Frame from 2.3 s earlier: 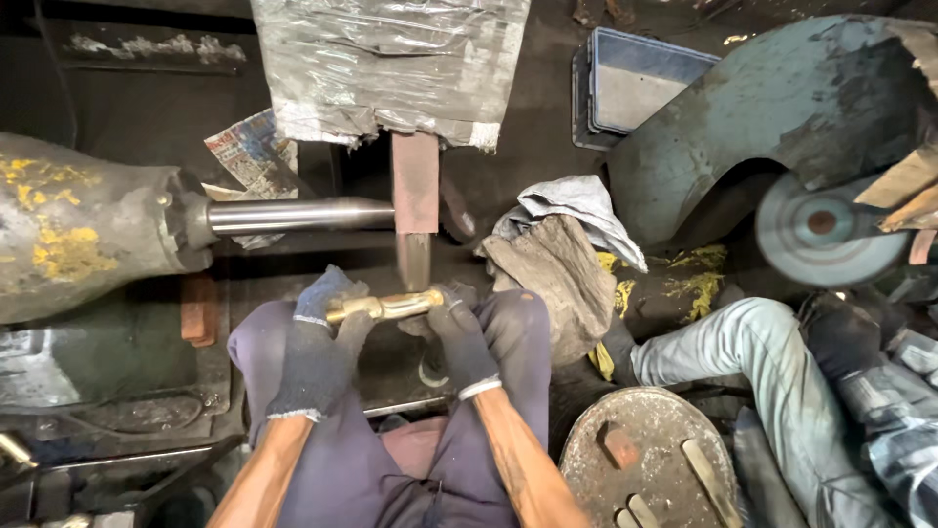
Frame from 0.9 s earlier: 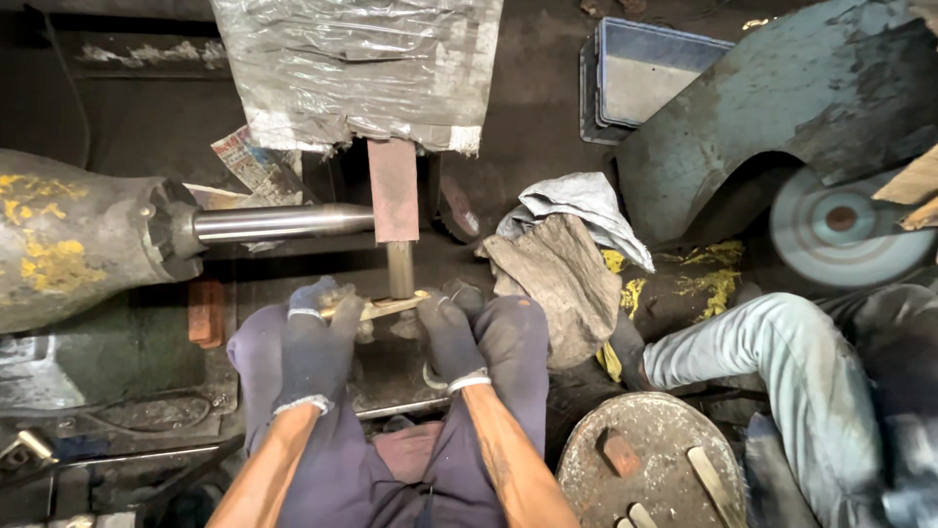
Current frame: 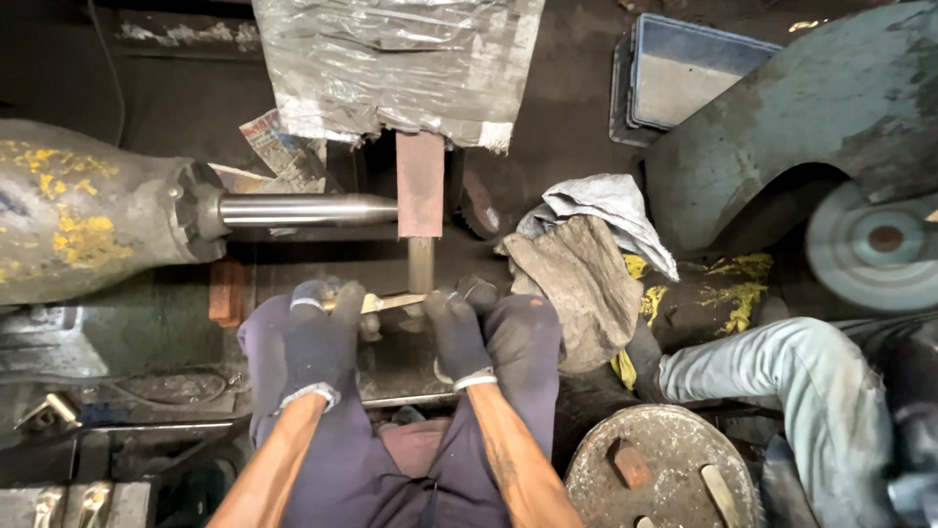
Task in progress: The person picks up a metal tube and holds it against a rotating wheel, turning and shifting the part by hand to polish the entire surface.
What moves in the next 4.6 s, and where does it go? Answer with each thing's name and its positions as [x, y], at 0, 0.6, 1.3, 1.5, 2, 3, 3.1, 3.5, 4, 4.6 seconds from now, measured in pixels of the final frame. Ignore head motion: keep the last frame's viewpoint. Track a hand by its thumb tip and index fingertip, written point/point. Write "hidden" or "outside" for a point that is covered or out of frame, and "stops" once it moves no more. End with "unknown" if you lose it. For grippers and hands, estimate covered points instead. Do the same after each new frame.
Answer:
brass handle piece: [384, 302] [409, 325] [434, 437] [445, 450] [415, 458] [432, 334] [429, 329] [401, 399] [430, 453] [391, 422]
left hand: [355, 292]/[331, 287] [370, 314]/[366, 312] outside/[408, 506] [296, 516]/[324, 460] [386, 385]/[414, 368] [401, 301]/[415, 298] [401, 297]/[415, 295] [389, 349]/[403, 322] [384, 397]/[418, 372] [389, 347]/[417, 335]
right hand: [431, 320]/[423, 307] [460, 325]/[444, 327] [426, 516]/[417, 455] outside/[420, 465] outside/[400, 459] [426, 350]/[415, 336] [424, 344]/[415, 330] [383, 432]/[370, 388] [733, 420]/[710, 387] [387, 467]/[353, 425]

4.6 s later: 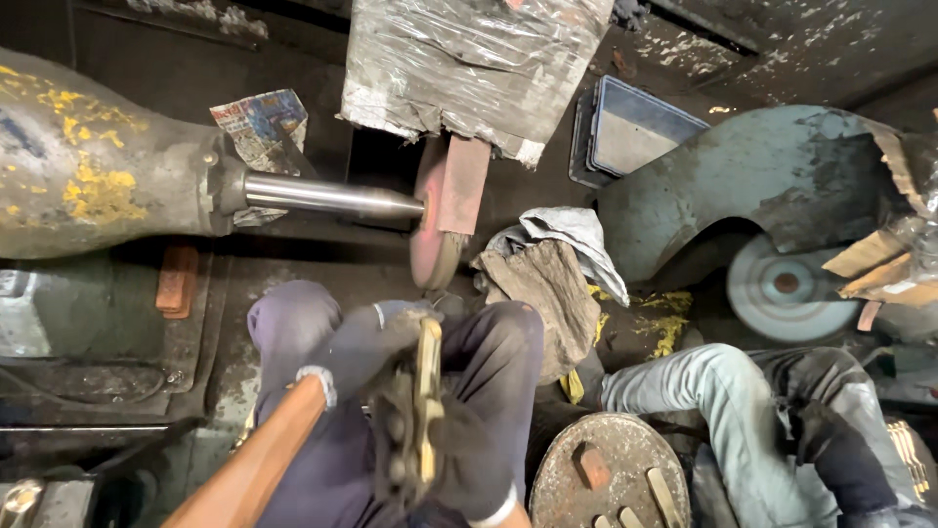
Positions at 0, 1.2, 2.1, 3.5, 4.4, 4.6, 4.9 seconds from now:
brass handle piece: [427, 393] [426, 312] [451, 453] [449, 293] [426, 292] [449, 293] [426, 287]
left hand: [418, 327]/[439, 319] [413, 282]/[425, 283] [425, 361]/[466, 361] [392, 282]/[405, 294] [379, 276]/[390, 291] [402, 276]/[407, 283] [387, 283]/[382, 280]
right hand: [440, 427]/[401, 391] [439, 299]/[402, 292] outside/[409, 484] [481, 304]/[479, 291] [473, 283]/[469, 279] [493, 286]/[489, 282] [474, 279]/[470, 277]

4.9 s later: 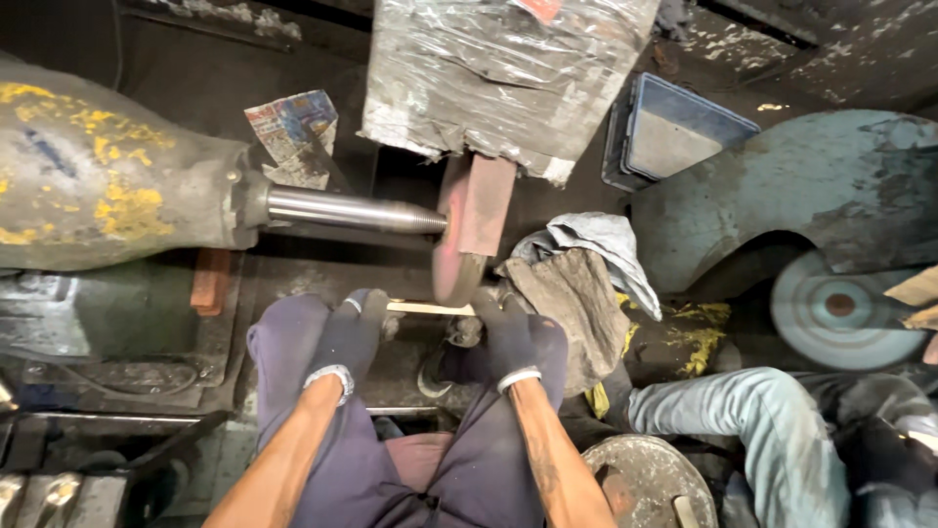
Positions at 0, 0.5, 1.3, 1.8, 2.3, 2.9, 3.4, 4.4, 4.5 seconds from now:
brass handle piece: [432, 308] [457, 314] [427, 320] [417, 301] [432, 430] [436, 449] [209, 503] hidden hidden
brass handle piece: [686, 513] [686, 513] [686, 513] [686, 513] [686, 513] [686, 513] [680, 527] outside outside
left hand: [391, 305]/[386, 301] [406, 295]/[410, 298] [361, 315]/[376, 301] [369, 290]/[377, 311] [403, 343]/[435, 343] [364, 441]/[376, 423] outside [464, 485]/[460, 459] [473, 479]/[468, 455]
right hand: [482, 299]/[479, 297] [503, 306]/[499, 305] [454, 330]/[453, 327] [461, 297]/[459, 297] [447, 527]/[421, 474] outside/[407, 484] outside/[325, 508] outside outside

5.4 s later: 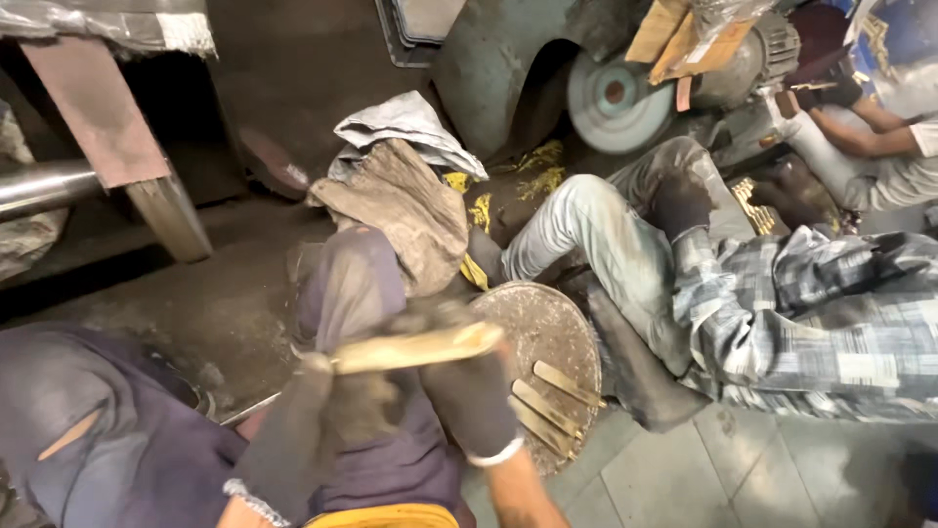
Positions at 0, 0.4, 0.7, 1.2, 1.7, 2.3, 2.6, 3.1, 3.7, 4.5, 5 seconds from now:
brass handle piece: [410, 349] [125, 394] [89, 402] [119, 387] [146, 370] [306, 345] [311, 308] [268, 261] [272, 264] [293, 278] [239, 363]
reddish polishing compound block: [486, 343] [486, 339] [423, 324] [186, 293] [389, 247] [466, 313] [495, 338] stops
left hand: [314, 363]/[347, 352] outside/[55, 418] outside/[21, 411] outside/[26, 400] outside/[64, 386] [162, 395]/[202, 370] [193, 358]/[236, 330] [191, 310]/[217, 288] [210, 303]/[231, 295] [222, 352]/[234, 311] [116, 400]/[133, 338]
right hand: [419, 360]/[427, 314] [471, 353]/[483, 323] [423, 351]/[420, 298] [175, 304]/[179, 304] [378, 270]/[376, 247] [391, 351]/[393, 285] [330, 311]/[320, 277] [266, 247]/[272, 211] [251, 221]/[253, 211] [264, 346]/[260, 294] [264, 413]/[248, 350]

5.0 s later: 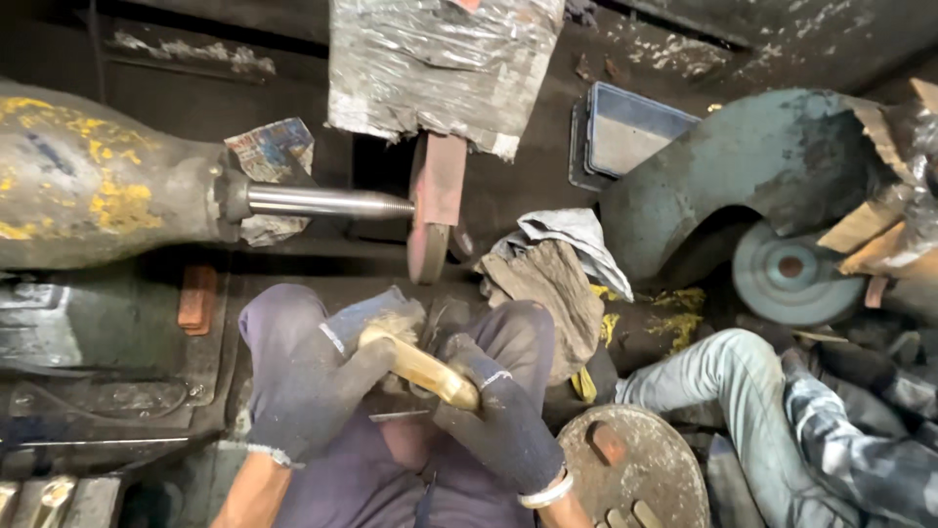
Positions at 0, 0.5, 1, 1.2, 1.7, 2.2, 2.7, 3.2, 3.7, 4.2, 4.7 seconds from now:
brass handle piece: [419, 368] [399, 296] [403, 285] [404, 283] [405, 279] [404, 286] [402, 285] [437, 348] [468, 388] [401, 320] [411, 309]
reddish polishing compound block: [607, 443] [607, 443] [607, 443] [607, 443] [607, 443] [607, 443] [607, 443] [607, 443] [607, 443] [624, 434] [511, 346]
left hand: [378, 355]/[396, 317] [365, 287]/[374, 254] [377, 255]/[381, 240] [382, 246]/[387, 240] [378, 255]/[381, 235] [386, 257]/[388, 244] [390, 248]/[391, 267] [398, 348]/[416, 297] [432, 380]/[444, 334] [375, 313]/[371, 312] [378, 308]/[382, 295]
right hand: [445, 414]/[452, 359] [429, 323]/[434, 301] [427, 319]/[425, 304] [426, 314]/[423, 312] [429, 314]/[433, 293] [428, 318]/[426, 309] [425, 311]/[416, 322] [446, 397]/[474, 352] [491, 421]/[524, 377] [617, 436]/[635, 413] [508, 362]/[510, 328]

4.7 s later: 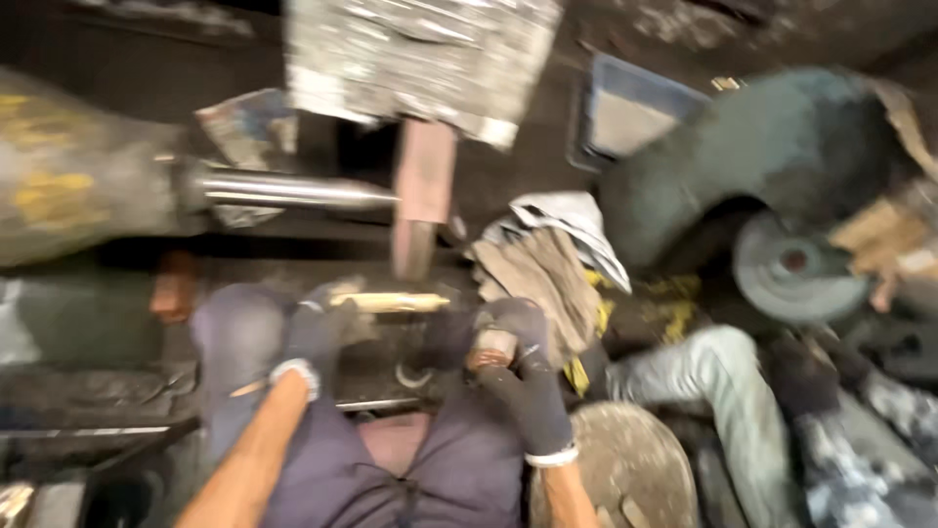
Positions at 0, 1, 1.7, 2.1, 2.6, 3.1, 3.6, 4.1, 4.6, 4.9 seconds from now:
brass handle piece: [387, 302] [392, 295] [413, 344] [389, 306] [402, 295] [395, 294] [411, 291] stops
reddish polishing compound block: [491, 349] [518, 327] [588, 453] stops
left hand: [350, 301]/[356, 286] [355, 299]/[361, 276] [357, 352]/[376, 326] [341, 313]/[355, 324] [361, 295]/[375, 304] [358, 295]/[369, 295] [374, 291]/[380, 287] [369, 288]/[381, 290] [368, 282]/[381, 306] [369, 287]/[380, 301]
right hand: [486, 368]/[490, 330] [505, 346]/[503, 334] [468, 361]/[474, 328] [432, 305]/[421, 278] [445, 295]/[441, 276] [444, 290]/[439, 277] [457, 287]/[446, 278] [454, 284]/[443, 278] stops

